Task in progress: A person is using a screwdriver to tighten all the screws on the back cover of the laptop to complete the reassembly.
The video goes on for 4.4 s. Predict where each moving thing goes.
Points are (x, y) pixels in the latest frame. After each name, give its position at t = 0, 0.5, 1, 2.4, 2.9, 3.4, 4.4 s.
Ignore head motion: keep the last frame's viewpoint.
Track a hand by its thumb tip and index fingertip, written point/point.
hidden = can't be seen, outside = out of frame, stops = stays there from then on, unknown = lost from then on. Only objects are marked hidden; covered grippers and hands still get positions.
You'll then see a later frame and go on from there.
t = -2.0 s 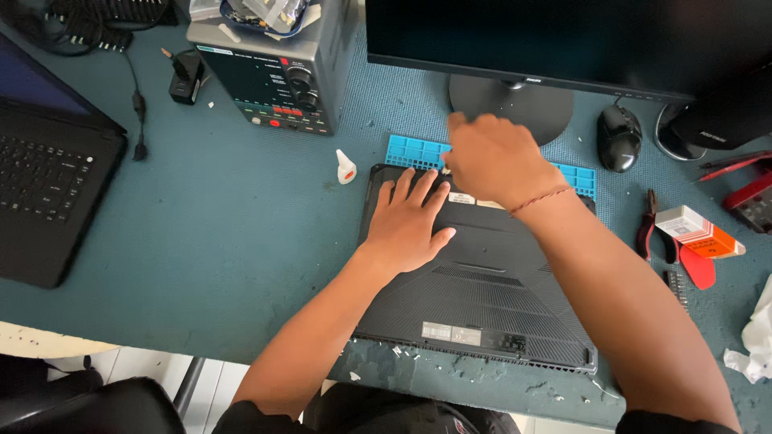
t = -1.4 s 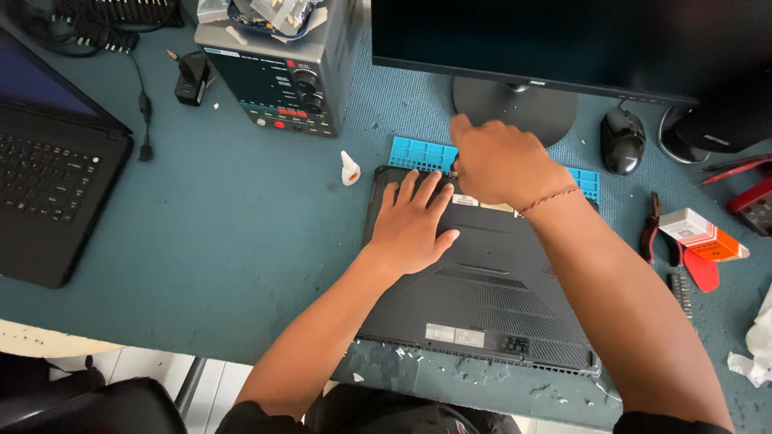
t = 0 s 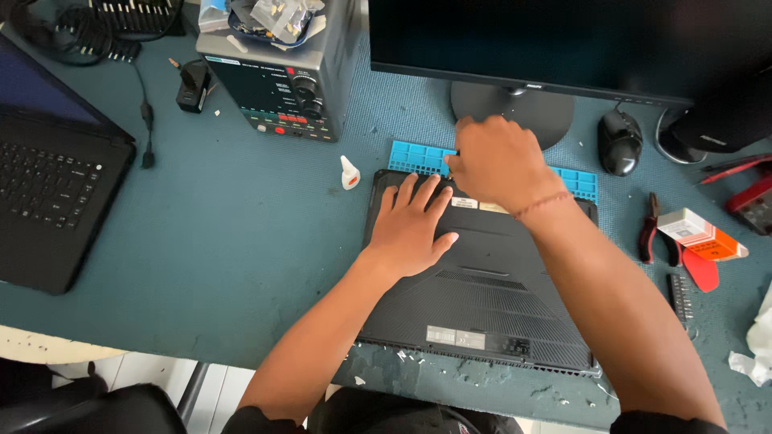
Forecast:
black and red screwdriver: hidden (527, 266) (544, 306) (557, 319) (554, 324) (584, 272) (569, 174)
left hand: (453, 235)/(447, 193) (484, 265)/(489, 254) (503, 297)/(509, 293) (508, 293)/(492, 295) (499, 301)/(491, 306) (509, 296)/(514, 250) (529, 274)/(521, 220)
right hand: (458, 163)/(475, 142) (538, 258)/(528, 269) (542, 319)/(542, 306) (569, 326)/(571, 323) (568, 328)/(569, 325) (579, 280)/(603, 267) (567, 178)/(573, 155)

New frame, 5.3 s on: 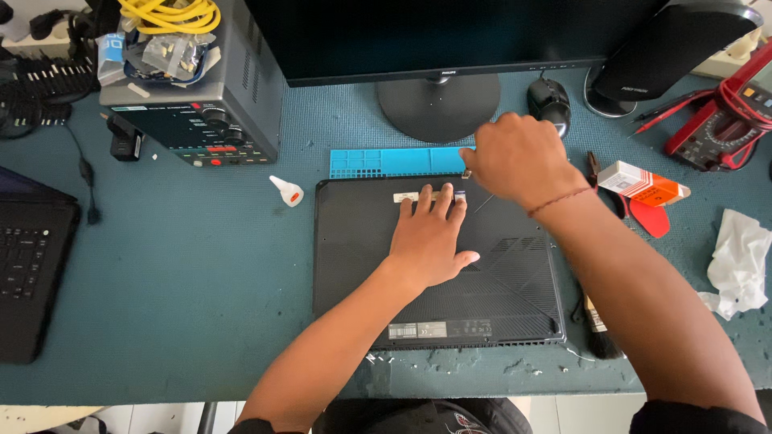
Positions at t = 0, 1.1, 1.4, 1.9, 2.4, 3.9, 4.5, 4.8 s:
black and red screwdriver: (468, 171) (466, 167) (466, 166) (465, 165) (470, 169) (499, 280) (523, 305) (526, 304)
left hand: (473, 253)/(459, 204) (473, 253)/(459, 203) (473, 254)/(459, 203) (474, 253)/(458, 203) (475, 256)/(458, 206) (461, 270)/(458, 269) (462, 293)/(457, 288) (467, 289)/(467, 281)
right hand: (465, 153)/(494, 152) (483, 161)/(487, 125) (474, 160)/(488, 136) (484, 152)/(490, 133) (488, 142)/(505, 142) (515, 279)/(513, 282) (547, 311)/(546, 306) (549, 304)/(547, 304)

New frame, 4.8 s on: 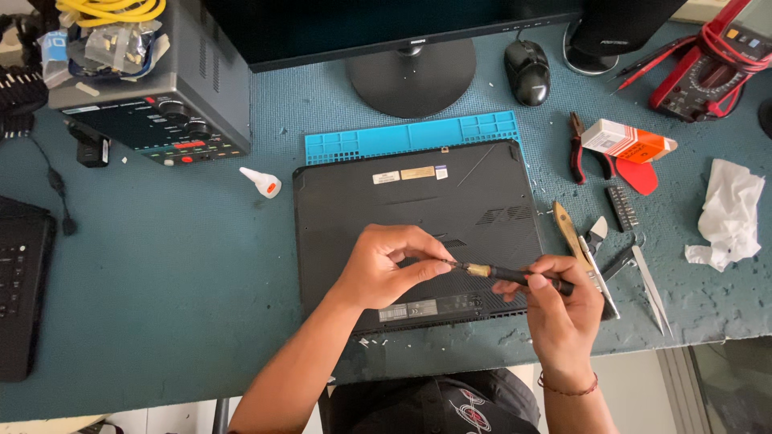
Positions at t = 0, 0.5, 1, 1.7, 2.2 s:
black and red screwdriver: (511, 276) (515, 268) (610, 223) (574, 112) (548, 112)
left hand: (448, 267)/(447, 258) (459, 264)/(454, 257) (510, 252)/(505, 214) (544, 231)/(526, 175) (542, 229)/(525, 175)
right hand: (535, 274)/(533, 275) (526, 271)/(530, 270) (612, 226)/(643, 221) (573, 120)/(581, 92) (542, 122)/(543, 96)

